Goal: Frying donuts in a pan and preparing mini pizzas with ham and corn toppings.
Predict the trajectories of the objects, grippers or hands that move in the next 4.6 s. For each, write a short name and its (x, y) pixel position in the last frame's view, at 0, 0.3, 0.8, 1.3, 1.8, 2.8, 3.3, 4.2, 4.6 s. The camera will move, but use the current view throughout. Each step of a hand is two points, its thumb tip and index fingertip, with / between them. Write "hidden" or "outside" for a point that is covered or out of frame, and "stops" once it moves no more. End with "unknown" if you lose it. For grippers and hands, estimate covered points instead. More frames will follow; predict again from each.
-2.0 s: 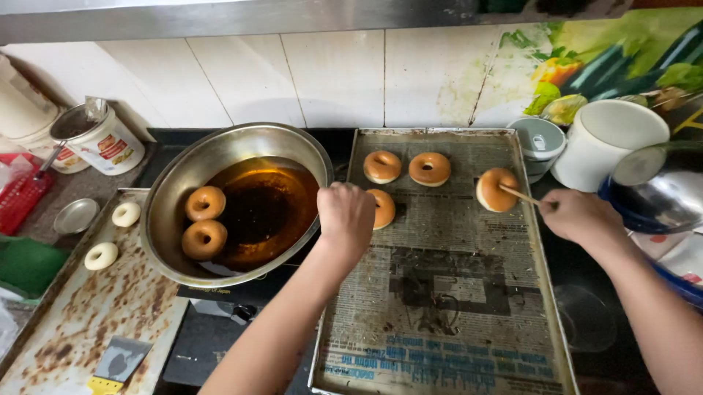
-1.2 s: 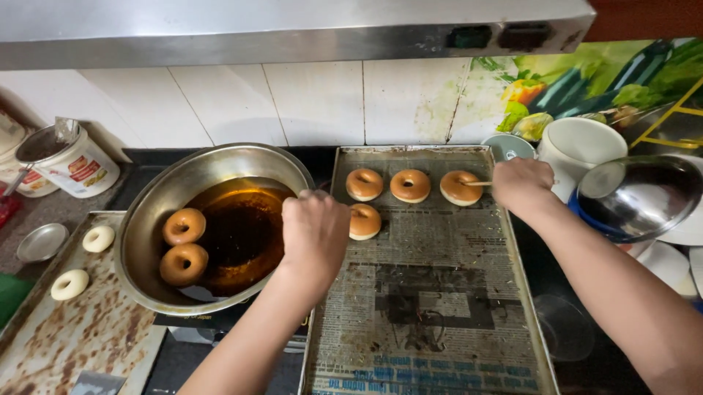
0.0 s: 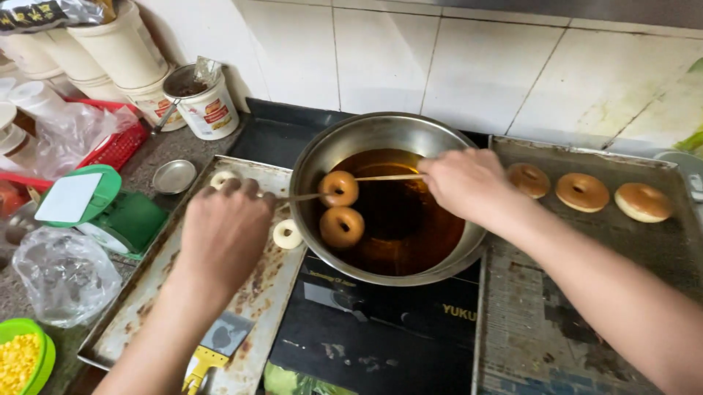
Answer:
wooden chopstick: (389, 177) (374, 180) (402, 189) (411, 203) (413, 209) (424, 213) (438, 192) stops
wooden chopstick: (299, 197) (309, 209) (303, 208) (325, 205) (336, 211) (315, 211) (310, 186) (310, 177) (312, 178)
golden fried donut: (338, 189) (337, 187) (354, 188) (376, 204) (381, 213) (382, 214) (389, 174) (394, 171) (396, 176)
golden fried donut: (342, 227) (342, 227) (334, 221) (339, 208) (346, 213) (364, 214) (363, 177) (367, 167) (369, 170)
left hand: (255, 204)/(261, 210) (267, 208)/(276, 216) (268, 199)/(273, 206) (298, 196)/(298, 198) (313, 200)/(311, 205) (281, 212)/(299, 213) (267, 204)/(282, 188) (266, 194)/(281, 185) (266, 197)/(282, 186)
right hand: (429, 176)/(425, 177) (398, 179)/(401, 186) (417, 192)/(427, 200) (432, 202)/(440, 215) (434, 209)/(446, 221) (457, 216)/(458, 225) (478, 210)/(470, 207) (478, 205)/(467, 208) (482, 210)/(470, 213)

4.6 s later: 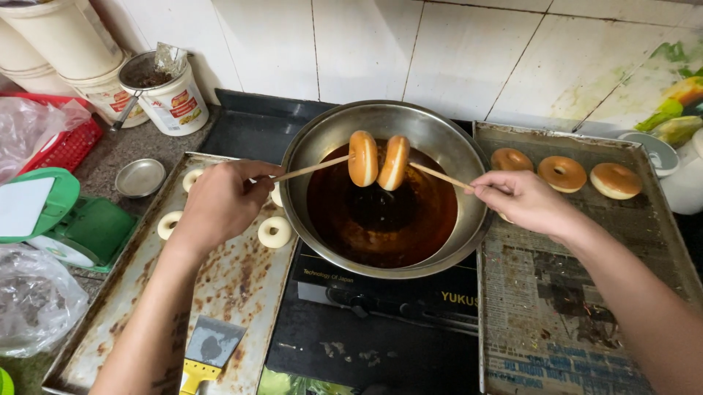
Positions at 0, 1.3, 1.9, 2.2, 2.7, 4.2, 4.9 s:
wooden chopstick: (442, 176) (445, 182) (443, 175) (453, 153) (453, 155) (468, 185) (480, 178)
wooden chopstick: (311, 168) (318, 181) (318, 180) (310, 163) (314, 159) (348, 197) (365, 205)
golden fried donut: (393, 162) (400, 172) (397, 164) (407, 137) (405, 143) (426, 180) (434, 171)
golden fried donut: (364, 158) (370, 172) (368, 168) (369, 141) (367, 140) (391, 182) (395, 177)
left hand: (262, 191)/(278, 179) (274, 202)/(286, 192) (277, 202)/(289, 190) (261, 195)/(276, 174) (267, 188)/(286, 168) (315, 222)/(329, 206) (336, 236)/(342, 214)
right hand: (482, 191)/(469, 195) (481, 196)/(473, 196) (482, 187)/(472, 183) (499, 172)/(484, 169) (495, 171)/(481, 168) (514, 201)/(500, 197) (519, 190)/(506, 187)

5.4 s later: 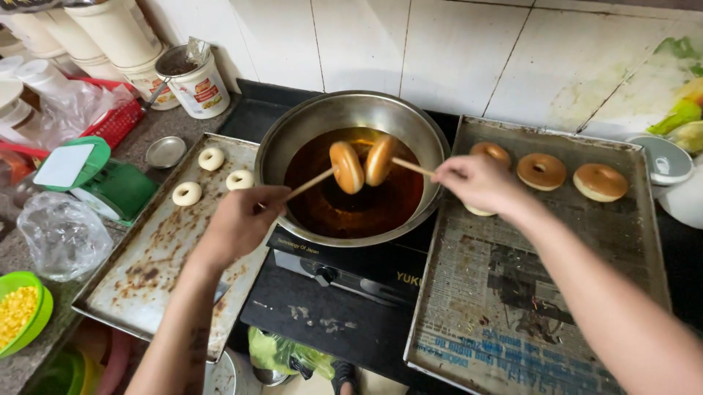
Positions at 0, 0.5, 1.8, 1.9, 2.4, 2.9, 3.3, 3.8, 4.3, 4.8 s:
wooden chopstick: (415, 168) (580, 217) (660, 239) (653, 231) (651, 227) (675, 166) (416, 193) (241, 249) (281, 250) (306, 228)
wooden chopstick: (308, 184) (459, 228) hidden hidden (536, 194) (586, 168) (389, 174) (236, 250) (278, 251) (304, 228)
golden fried donut: (379, 160) (533, 192) (613, 230) (605, 223) stops
golden fried donut: (346, 167) (492, 211) (541, 208) (540, 208) (549, 213) (543, 212) stops
left hand: (278, 207)/(288, 191) (418, 268)/(440, 240) (529, 200)/(520, 204) (526, 200)/(517, 203) (514, 203)/(510, 201) (508, 225)/(528, 206) (356, 258)/(360, 233) (221, 321)/(228, 300) (291, 291)/(299, 292) (316, 263)/(324, 263)
right hand: (443, 178)/(436, 178) (623, 255)/(605, 248) (702, 258)/(678, 255) (693, 252)/(680, 255) outside/(700, 239) (701, 230)/(676, 217) (404, 225)/(396, 219) (226, 282)/(227, 285) (293, 284)/(288, 280) (324, 271)/(314, 265)

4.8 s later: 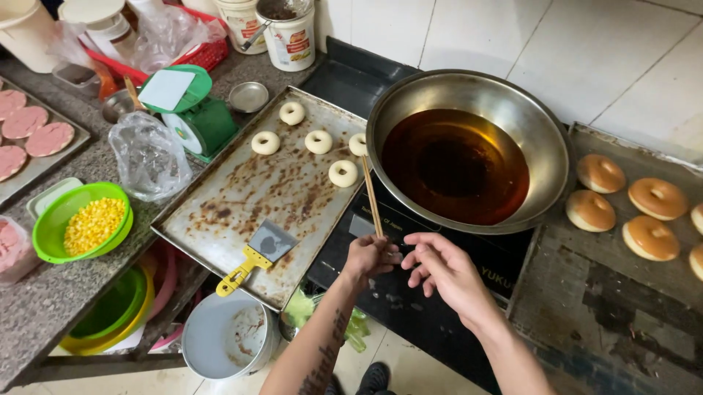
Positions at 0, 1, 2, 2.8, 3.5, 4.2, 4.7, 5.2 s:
yellow-handled metal scraper: (257, 256) (261, 253) (231, 179) (234, 178) (241, 170) (261, 177) (263, 179) (260, 185)
raw dough ring: (265, 143) (265, 143) (263, 141) (267, 140) (265, 82) (444, 125) (449, 138) (433, 126)
left hand: (381, 240)/(388, 242) (243, 275)/(242, 245) (215, 197)/(219, 186) (222, 197)/(224, 184) (227, 190)/(227, 170) (244, 195)/(246, 176) (246, 198)/(247, 181) (244, 203)/(243, 187)
right hand: (419, 250)/(405, 243) (286, 195)/(284, 199) (261, 152)/(268, 145) (264, 151)/(271, 143) (269, 85)/(272, 83) (446, 124)/(452, 126) (447, 146)/(455, 140) (434, 122)/(442, 118)

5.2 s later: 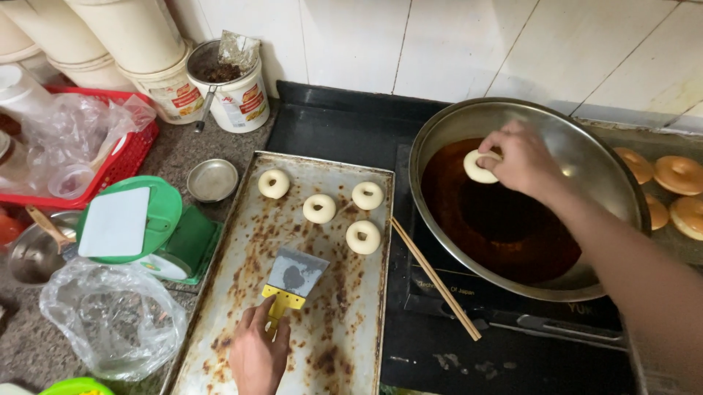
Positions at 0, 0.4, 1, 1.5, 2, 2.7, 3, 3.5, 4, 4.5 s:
yellow-handled metal scraper: (289, 289) (306, 294) (321, 282) (321, 281) (319, 281) (308, 287) (311, 285) (325, 289) (328, 288) (321, 289)
raw dough ring: (364, 237) (364, 237) (365, 231) (368, 233) (368, 229) (330, 212) (424, 163) (522, 176) (522, 184) (543, 192)
left hand: (282, 322)/(271, 300) (297, 331)/(292, 303) (309, 308)/(307, 289) (309, 305)/(312, 289) (310, 306)/(309, 289) (298, 325)/(291, 295) (302, 323)/(295, 293) (312, 327)/(308, 298) (314, 325)/(309, 296) (310, 325)/(302, 298)
right hand: (482, 161)/(485, 152) (386, 217)/(388, 204) (362, 248)/(367, 232) (360, 249)/(371, 239) (358, 241)/(371, 234) (331, 220)/(334, 211) (435, 165)/(430, 159) (527, 175)/(526, 176) (525, 193)/(526, 183) (522, 153)/(530, 151)

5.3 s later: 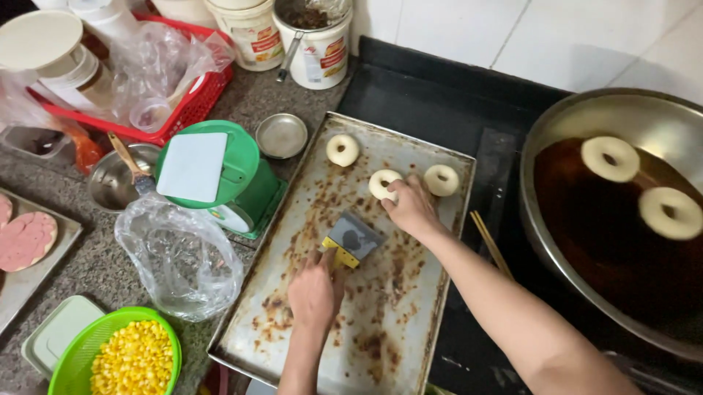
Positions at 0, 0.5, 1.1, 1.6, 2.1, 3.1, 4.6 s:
yellow-handled metal scraper: (346, 246) (342, 243) (338, 248) (342, 254) (357, 258) (352, 258) (310, 221)
raw dough ring: (386, 184) (386, 188) (391, 176) (392, 148) (588, 166) (553, 179) hidden
left hand: (338, 269)/(331, 251) (336, 266)/(327, 250) (333, 273)/(322, 253) (335, 285)/(325, 260) (344, 294)/(336, 265) (340, 292)/(331, 265) (305, 253)/(294, 228)
right hand: (387, 202)/(391, 192) (381, 204)/(389, 188) (385, 186)/(395, 177) (400, 152)/(396, 147) (599, 170)/(587, 170) (561, 170)/(561, 162) (348, 157)/(347, 141)

